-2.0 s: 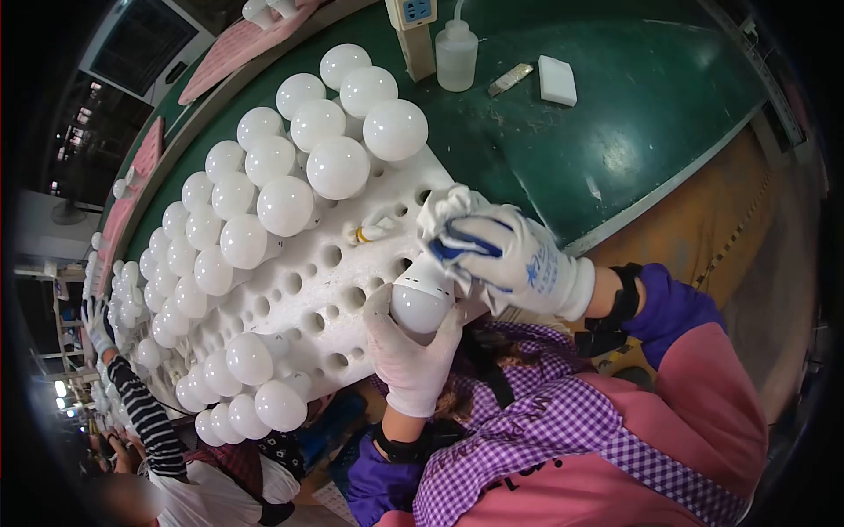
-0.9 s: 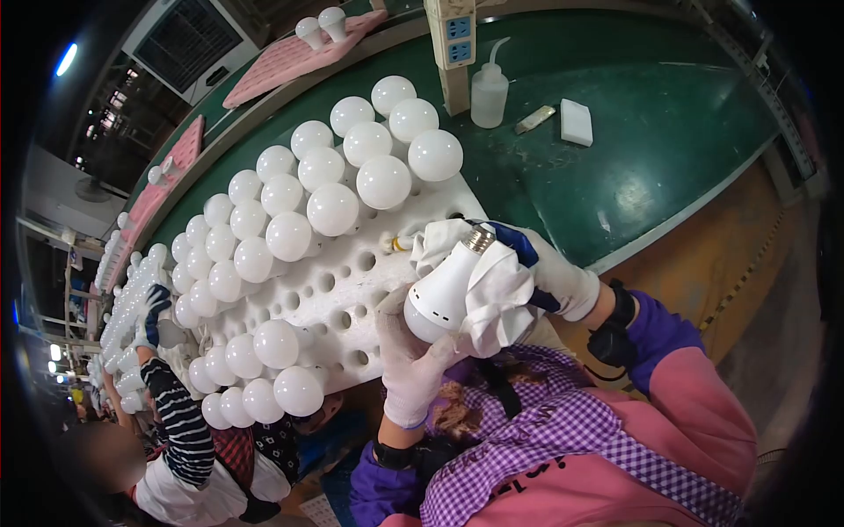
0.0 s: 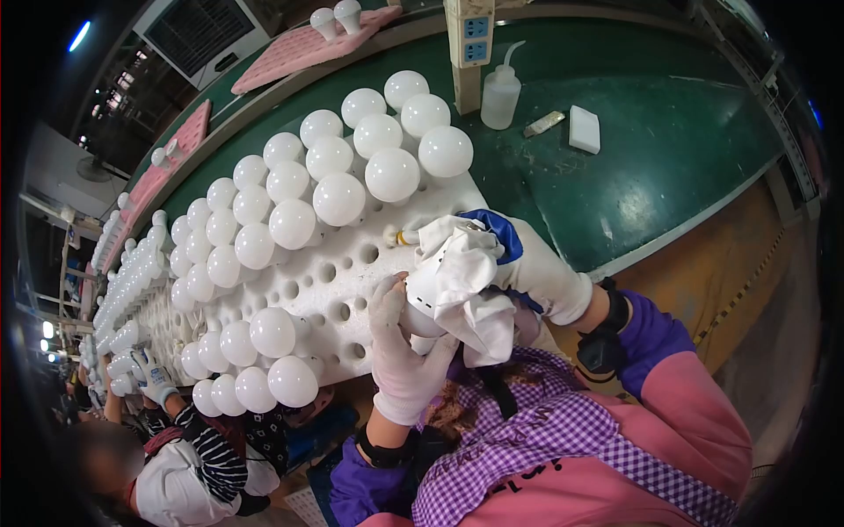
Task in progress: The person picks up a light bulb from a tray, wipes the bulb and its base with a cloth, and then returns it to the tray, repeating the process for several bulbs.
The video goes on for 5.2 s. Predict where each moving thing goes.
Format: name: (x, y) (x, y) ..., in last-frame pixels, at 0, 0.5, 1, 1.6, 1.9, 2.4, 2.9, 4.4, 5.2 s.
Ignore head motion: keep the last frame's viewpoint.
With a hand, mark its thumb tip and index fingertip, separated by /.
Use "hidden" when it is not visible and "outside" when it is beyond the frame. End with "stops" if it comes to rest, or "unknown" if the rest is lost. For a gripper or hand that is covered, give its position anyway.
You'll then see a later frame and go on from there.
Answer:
white LED bulb: (433, 292) (437, 290) (437, 284) (434, 282) (439, 279) (446, 290) (450, 279) (426, 259) (326, 65)
white LED bulb: (339, 199) (339, 199) (339, 199) (339, 199) (339, 199) (339, 199) (339, 199) (339, 199) (303, 217)
white wiping cloth: (470, 283) (498, 285) (487, 306) (482, 307) (474, 315) (488, 324) (484, 317) (538, 182) (538, 182)
left hand: (453, 329)/(400, 284) (426, 328)/(412, 279) (415, 316)/(425, 277) (412, 311)/(423, 275) (459, 317)/(400, 280) (406, 320)/(421, 276) (427, 325)/(393, 280) (439, 300)/(393, 245) (336, 229)/(266, 193)
right hand: (462, 281)/(446, 233) (478, 277)/(459, 238) (469, 306)/(444, 254) (461, 299)/(433, 250) (452, 296)/(432, 248) (473, 336)/(432, 247) (464, 311)/(437, 251) (492, 244)/(466, 196) (446, 205)/(411, 162)

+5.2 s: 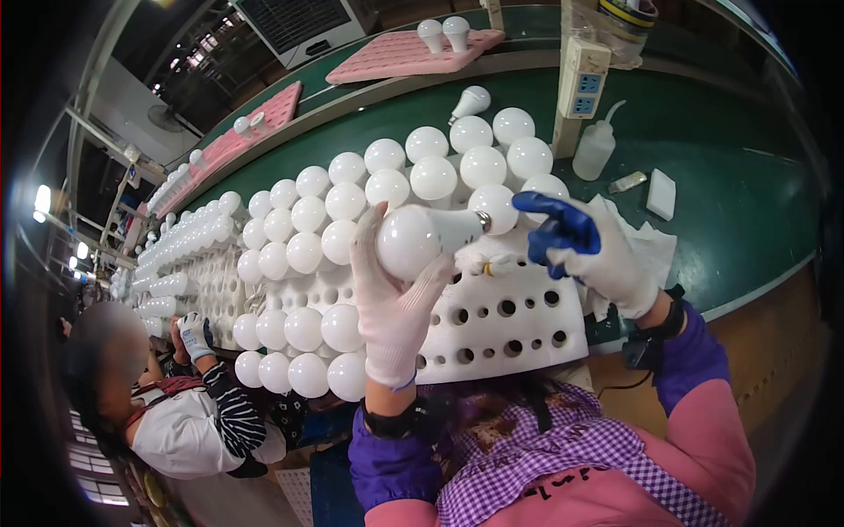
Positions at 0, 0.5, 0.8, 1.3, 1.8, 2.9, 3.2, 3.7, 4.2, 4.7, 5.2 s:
white LED bulb: (425, 238) (474, 304) (473, 316) (484, 312) (487, 314) (488, 119) stops
white LED bulb: (494, 208) (494, 208) (494, 208) (494, 208) (494, 208) (482, 209) (472, 251) (481, 294) (483, 303) (490, 312) (455, 335)
left hand: (453, 257)/(386, 205) (493, 339)/(444, 278) (475, 341)/(448, 290) (500, 350)/(456, 288) (477, 355)/(474, 298) (502, 230)/(468, 179) (471, 277)/(431, 231) (500, 324)/(452, 261) (435, 289)/(455, 273) (472, 326)/(486, 296) (471, 360)/(427, 321)
right hand: (546, 255)/(522, 209) (518, 284)/(501, 269) (517, 319)/(496, 276) (520, 321)/(500, 273) (522, 332)/(503, 276) (536, 153)/(525, 117) (532, 275)/(515, 221) (528, 276)/(510, 257) (518, 285)/(508, 270) (512, 267)/(511, 273) (517, 289)/(511, 252)

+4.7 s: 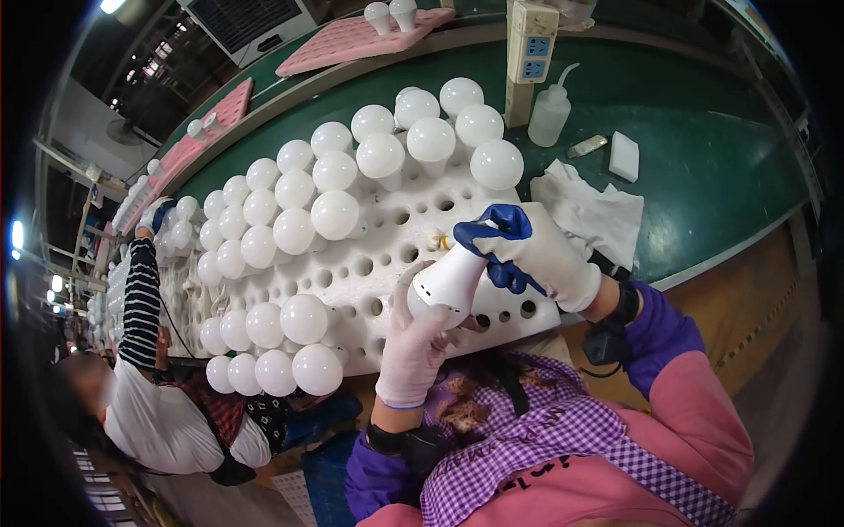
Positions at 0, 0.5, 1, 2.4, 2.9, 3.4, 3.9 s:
white LED bulb: (447, 286) (416, 315) (416, 312) (415, 307) (412, 305) (397, 302) (394, 300)
small white swab with yellow band: (442, 242) (442, 242) (433, 263) hidden hidden (437, 245) hidden
left hand: (429, 303)/(444, 270) (438, 340)/(386, 303) (438, 337)/(387, 299) (441, 327)/(387, 295) (441, 324)/(385, 296) (415, 327)/(376, 303) (394, 320)/(383, 301)
right hand: (465, 235)/(466, 243) (475, 259)/(465, 221) (444, 274)/(436, 244) (449, 291)/(428, 267) (449, 294)/(427, 269) (455, 261)/(437, 225) (442, 275)/(417, 248)

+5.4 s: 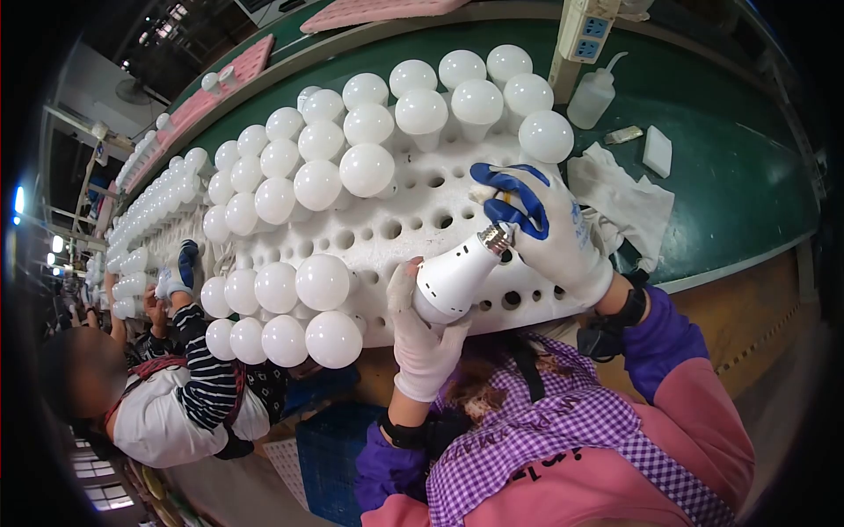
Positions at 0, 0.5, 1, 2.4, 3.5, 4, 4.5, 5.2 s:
white LED bulb: (456, 277) (439, 273) (420, 268) (527, 263) (563, 254) (577, 250) (569, 260) (569, 261)
white wiping cloth: (622, 203) (622, 203) (622, 203) (579, 210) (593, 280) (596, 275) (604, 282) (595, 287)
small white swab with yellow band: (496, 196) (503, 210) (465, 186) (473, 216) stops
left hand: (471, 311)/(411, 264) (448, 299)/(405, 282) (419, 303)/(405, 263) (543, 281)/(507, 242) (537, 269)/(537, 246) (570, 291)/(548, 238) (500, 261)/(544, 263) (521, 288)/(503, 236)
right hand: (494, 206)/(485, 175) (504, 223)/(496, 181) (469, 198)/(462, 166) (569, 265)/(568, 226) (584, 289)/(577, 248) (576, 291)/(567, 239) (587, 294)/(574, 240) (578, 302)/(567, 238)

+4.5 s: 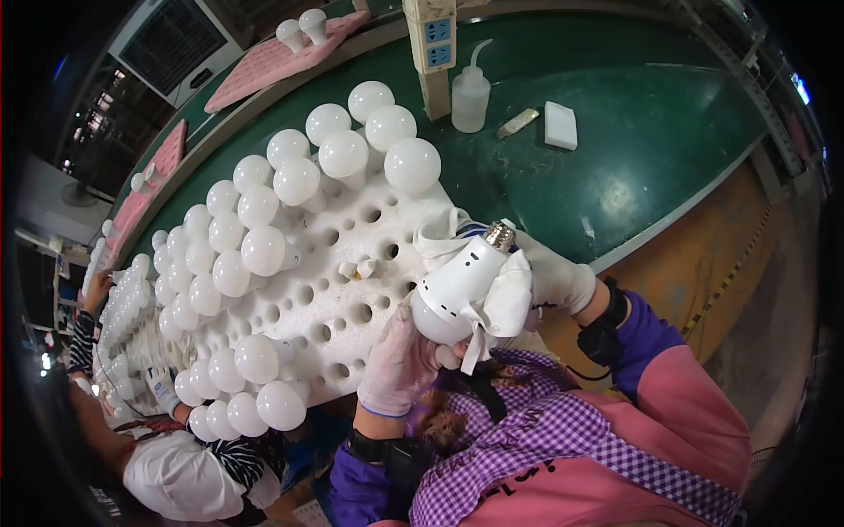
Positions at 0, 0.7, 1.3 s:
white wiping cloth: (504, 295) (502, 300) (470, 260)
left hand: (387, 307)/(441, 292) (405, 331)/(386, 282) (436, 336)/(417, 278)
right hand: (480, 316)/(457, 264) (476, 325)/(453, 262) (486, 282)/(475, 251)

